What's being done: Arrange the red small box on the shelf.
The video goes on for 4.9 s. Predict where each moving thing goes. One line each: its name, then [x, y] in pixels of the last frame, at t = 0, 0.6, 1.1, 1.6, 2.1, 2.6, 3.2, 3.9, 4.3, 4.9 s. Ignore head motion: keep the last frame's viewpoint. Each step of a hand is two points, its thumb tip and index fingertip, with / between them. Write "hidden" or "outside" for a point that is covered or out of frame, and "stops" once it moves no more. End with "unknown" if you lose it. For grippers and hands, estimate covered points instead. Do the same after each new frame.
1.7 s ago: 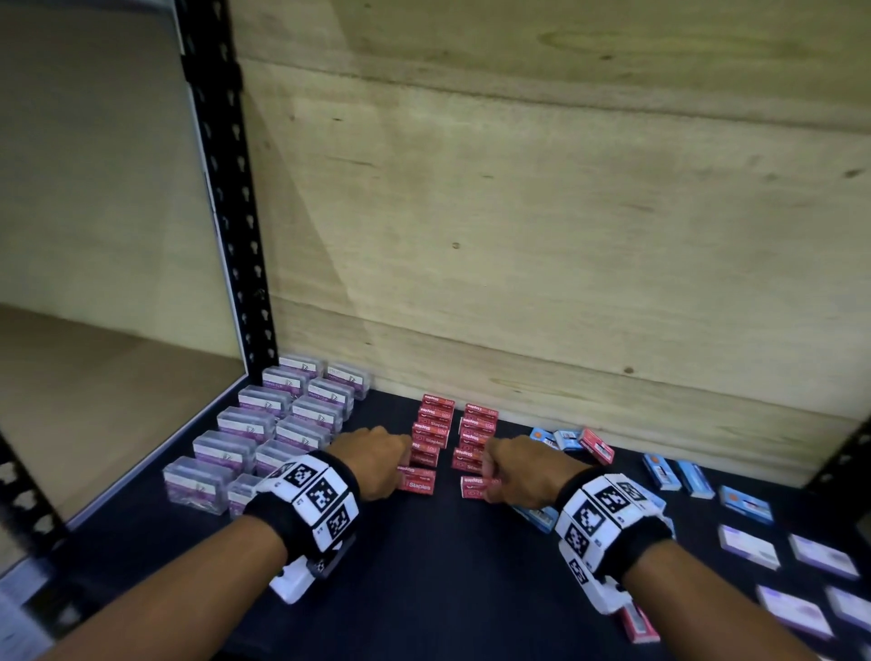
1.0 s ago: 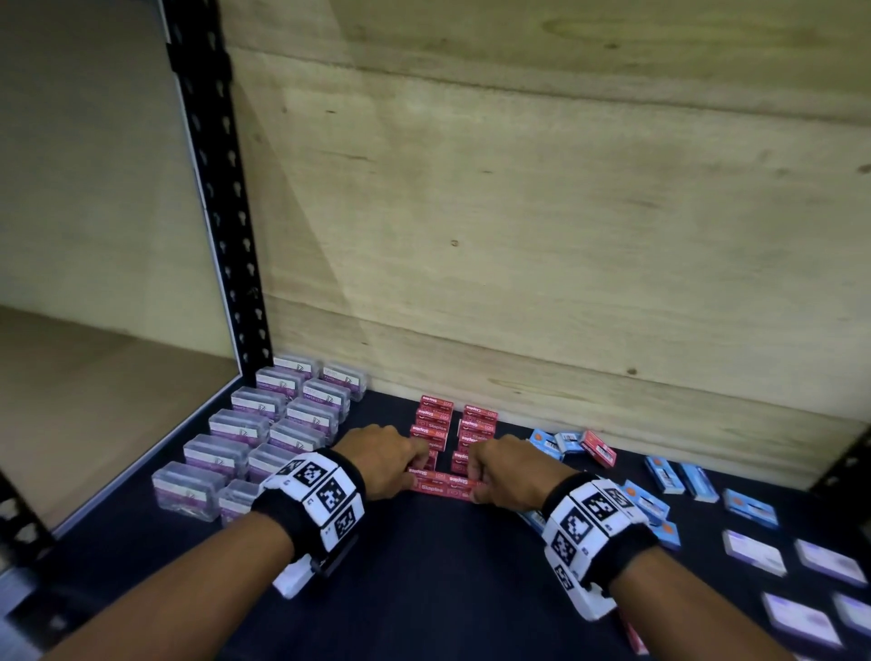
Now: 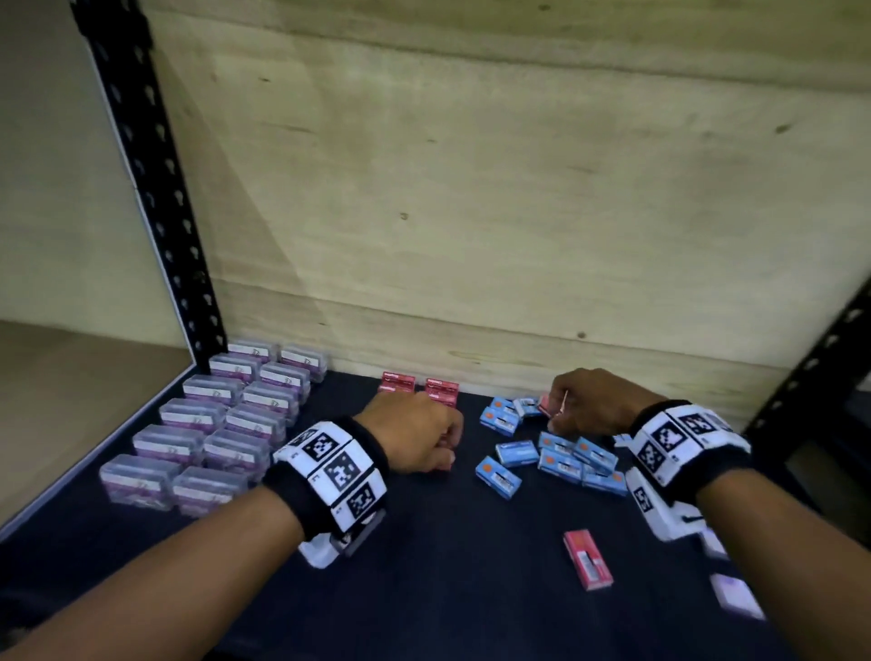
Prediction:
small red staple box: [588, 559] [591, 560] [568, 542] [509, 472] [413, 472] [369, 478] [364, 476] [377, 469] stops
small red staple box: [547, 403] [547, 403] [551, 406] [556, 403] [487, 438] [442, 479] [436, 482] [427, 478] stops
left hand: [457, 454]/[455, 439] [568, 555]/[602, 539] [557, 534]/[573, 516] [503, 465]/[503, 461] [414, 451]/[410, 458] [367, 468]/[367, 468] [357, 479]/[359, 465] [372, 466]/[370, 455] [369, 465]/[369, 453] [369, 473]/[370, 456]
right hand: [548, 425]/[555, 412] [572, 427]/[576, 401] [551, 432]/[568, 410] [560, 400]/[566, 416] [497, 436]/[502, 448] [449, 478]/[460, 482] [450, 487]/[452, 478] [443, 477]/[444, 471] [441, 478]/[443, 470] [438, 487]/[441, 467]

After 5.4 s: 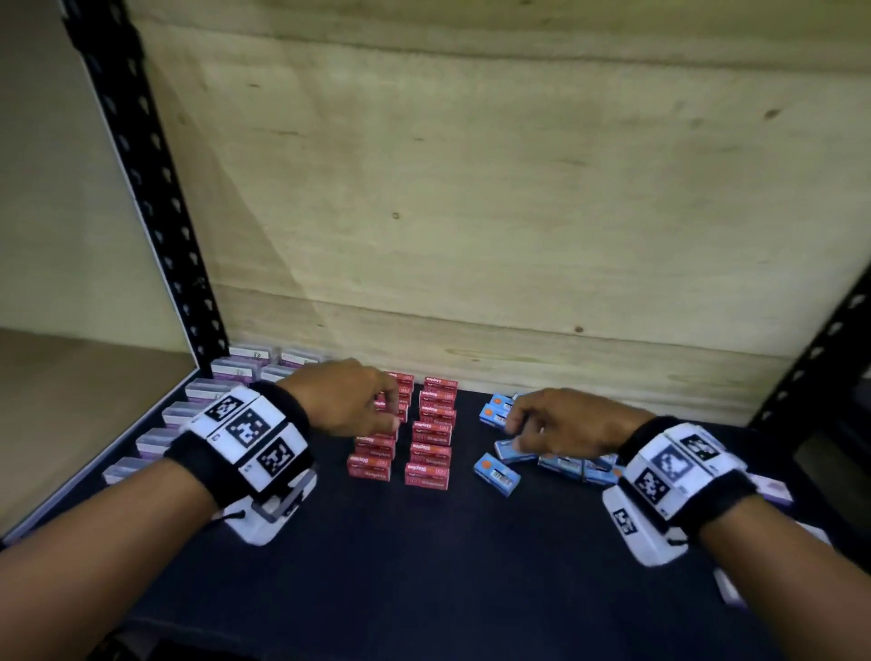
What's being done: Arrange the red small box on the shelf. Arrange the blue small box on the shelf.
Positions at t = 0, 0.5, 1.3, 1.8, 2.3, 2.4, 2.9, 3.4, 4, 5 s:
small blue staple box: [502, 403] [502, 403] [502, 403] [521, 417] [521, 404] [522, 402] [524, 401] [521, 401] [524, 395] [531, 392]
small blue staple box: [528, 402] [528, 402] [541, 407] [564, 407] [567, 408] [567, 407] [582, 404] [565, 410] [559, 401] [566, 398]
small blue staple box: [494, 416] [494, 416] [494, 416] [494, 416] [494, 416] [494, 416] [494, 416] [494, 416] [494, 416] [512, 425]
left hand: [403, 424]/[396, 416] [497, 381]/[500, 377] [502, 405]/[504, 398] [513, 416]/[504, 409] [514, 406]/[502, 399] [514, 403]/[501, 397] [517, 403]/[521, 394] [508, 402]/[503, 390] [510, 392]/[504, 380] [501, 429]/[510, 416]
right hand: [511, 446]/[510, 437] [556, 412]/[540, 396] [549, 419]/[544, 400] [573, 407]/[576, 411] [581, 414]/[580, 407] [580, 413]/[582, 406] [582, 404]/[580, 396] [566, 414]/[568, 405] [569, 400]/[571, 394] [594, 464]/[589, 435]

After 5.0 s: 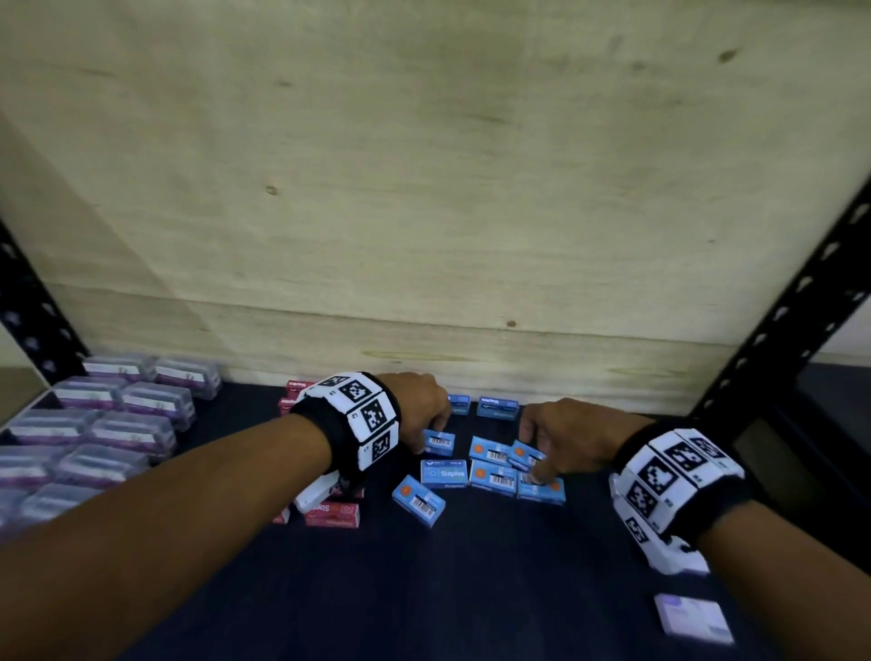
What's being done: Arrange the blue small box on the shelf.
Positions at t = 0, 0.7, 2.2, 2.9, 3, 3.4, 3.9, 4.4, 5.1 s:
small blue staple box: [437, 442] [448, 419] [459, 421] stops
small blue staple box: [527, 457] [507, 429] [499, 423] stops
small blue staple box: [444, 473] [444, 473] [450, 473] [452, 452] [454, 450] [456, 454] [453, 452] [460, 443] [453, 442]
small blue staple box: [491, 451] [491, 451] [489, 452] [518, 449] [523, 451] [517, 450] [515, 448] [506, 447] [499, 442]
left hand: [425, 446]/[437, 428] [442, 417]/[433, 412] [442, 484]/[437, 459] [444, 452]/[445, 434] [447, 451]/[446, 433] [448, 460]/[444, 439] [446, 449]/[437, 432] [453, 442]/[445, 423] [427, 452]/[430, 424]
right hand: [529, 479]/[525, 444] [515, 419]/[509, 414] [492, 461]/[517, 457] [536, 444]/[524, 438] [545, 444]/[529, 440] [524, 447]/[532, 441] [530, 448]/[519, 433] [516, 450]/[518, 434] [511, 458]/[523, 448]

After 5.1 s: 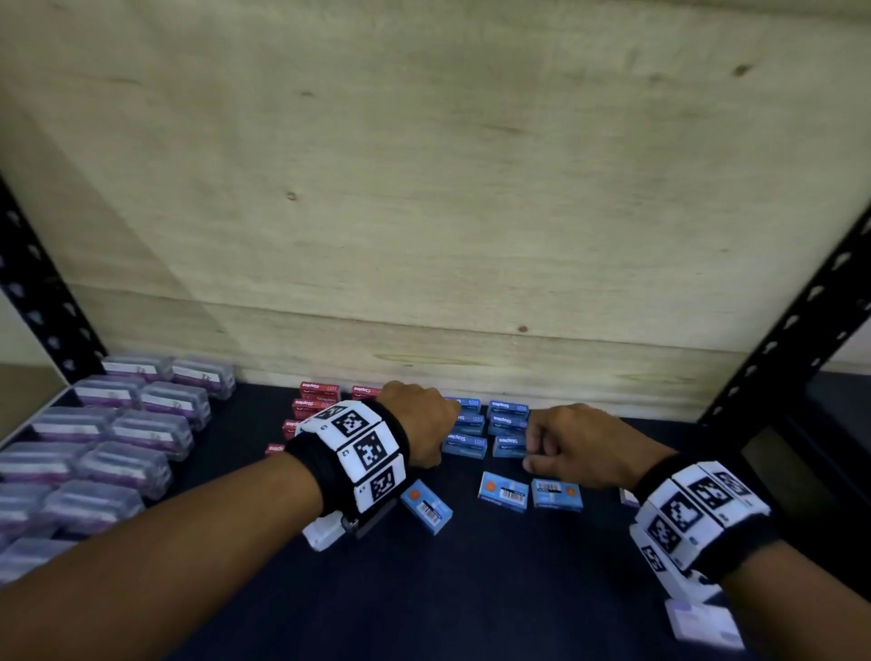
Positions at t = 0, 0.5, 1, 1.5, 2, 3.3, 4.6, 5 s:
small blue staple box: [427, 506] [434, 513] [460, 474] [461, 472] [479, 473] hidden hidden hidden
small blue staple box: [504, 492] [505, 494] [527, 479] [535, 476] [522, 474] stops
small blue staple box: [557, 495] [557, 495] [557, 495] [557, 495] [557, 495] [557, 495] [511, 521] [519, 526]
small blue staple box: hidden [600, 429] [600, 429] [600, 429] [600, 429] [598, 436] [578, 479] [577, 508]
left hand: [439, 454]/[442, 427] [413, 521]/[434, 487] [458, 468]/[450, 461] [443, 471]/[437, 457] [466, 473]/[460, 457] [532, 482]/[525, 463] [501, 497]/[489, 494] [524, 519]/[503, 497]
right hand: [522, 462]/[534, 451] [512, 525]/[510, 478] [541, 474]/[536, 473] [556, 483]/[549, 472] [538, 474]/[536, 464] [600, 437]/[597, 429] [591, 501]/[574, 468] [586, 526]/[569, 492]

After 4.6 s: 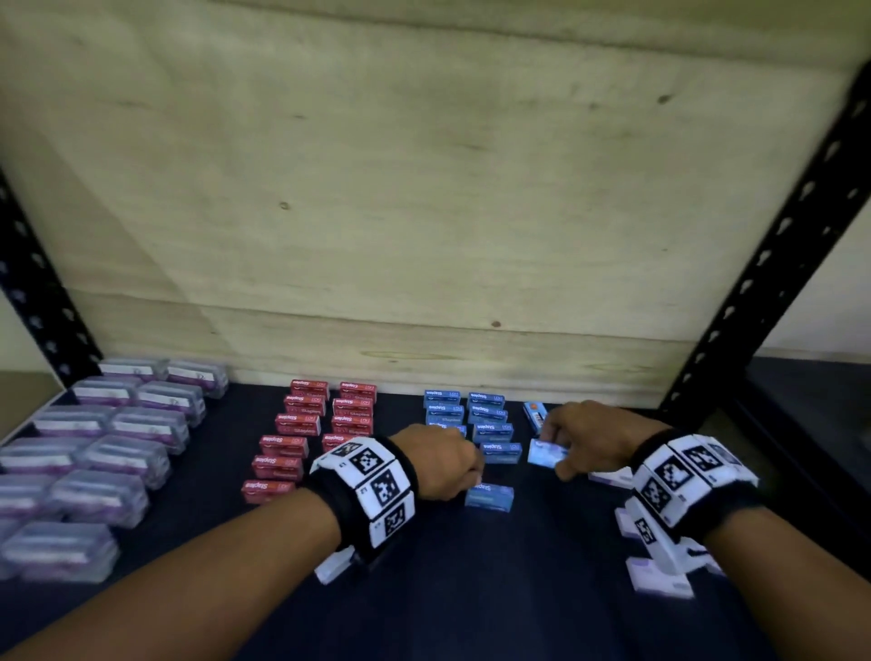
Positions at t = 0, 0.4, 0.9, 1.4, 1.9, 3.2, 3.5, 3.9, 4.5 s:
small blue staple box: [489, 496] [496, 499] [475, 474] [439, 480] [450, 482] stops
small blue staple box: [547, 454] [546, 479] [527, 481] [514, 486] [507, 485] [502, 479] stops
left hand: [479, 473]/[469, 474] [499, 491]/[481, 475] [473, 473]/[494, 461] [423, 476]/[422, 460] [436, 479]/[433, 455] [441, 464]/[424, 439] [512, 400]/[510, 389] [532, 406]/[553, 400] [531, 418]/[550, 408]
right hand: [560, 475]/[545, 448] [556, 498]/[540, 468] [536, 493]/[524, 475] [527, 501]/[522, 478] [525, 493]/[525, 478] [564, 499]/[562, 476] [615, 442]/[616, 426] [617, 448]/[613, 414] [620, 454]/[616, 423]

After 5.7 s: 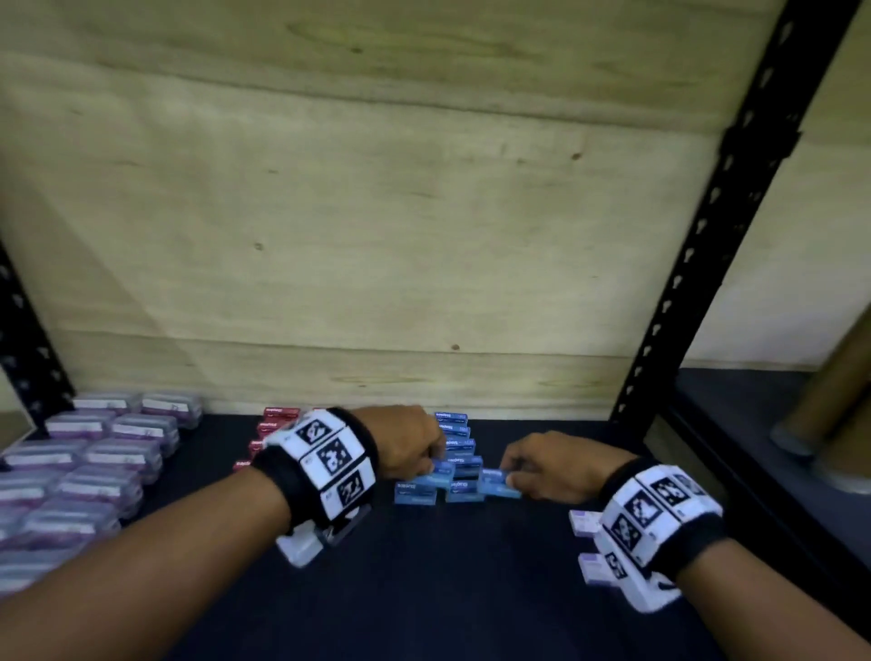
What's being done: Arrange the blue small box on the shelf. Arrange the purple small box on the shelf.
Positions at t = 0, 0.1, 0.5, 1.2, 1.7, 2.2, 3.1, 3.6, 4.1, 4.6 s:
small blue staple box: [435, 474] [426, 496] [414, 515] [421, 522] [421, 523] [421, 524] hidden hidden hidden hidden
small blue staple box: [498, 482] [492, 504] [475, 519] [471, 519] [470, 518] [473, 520] hidden hidden hidden hidden
small purple and white box: [564, 480] [564, 480] [564, 480] [564, 480] [564, 480] [564, 480] [564, 480] [570, 481] [549, 450] [528, 421]
small purple and white box: [616, 471] [616, 471] [616, 471] [616, 471] [616, 471] [616, 471] [616, 471] [617, 473] [611, 465] [571, 423]
left hand: [433, 462]/[437, 460] [425, 484]/[426, 482] [409, 510]/[411, 505] [408, 517]/[406, 507] [408, 518]/[405, 509] [413, 523]/[404, 502] [559, 460]/[552, 452] [558, 486]/[559, 465] [545, 444]/[531, 438] [516, 413]/[510, 409]
right hand: [506, 479]/[505, 483] [500, 498]/[496, 497] [483, 513]/[480, 511] [484, 519]/[484, 509] [483, 521]/[485, 511] [488, 529]/[481, 505] [630, 474]/[617, 453] [629, 482]/[619, 471] [623, 471]/[618, 461] [582, 424]/[579, 418]

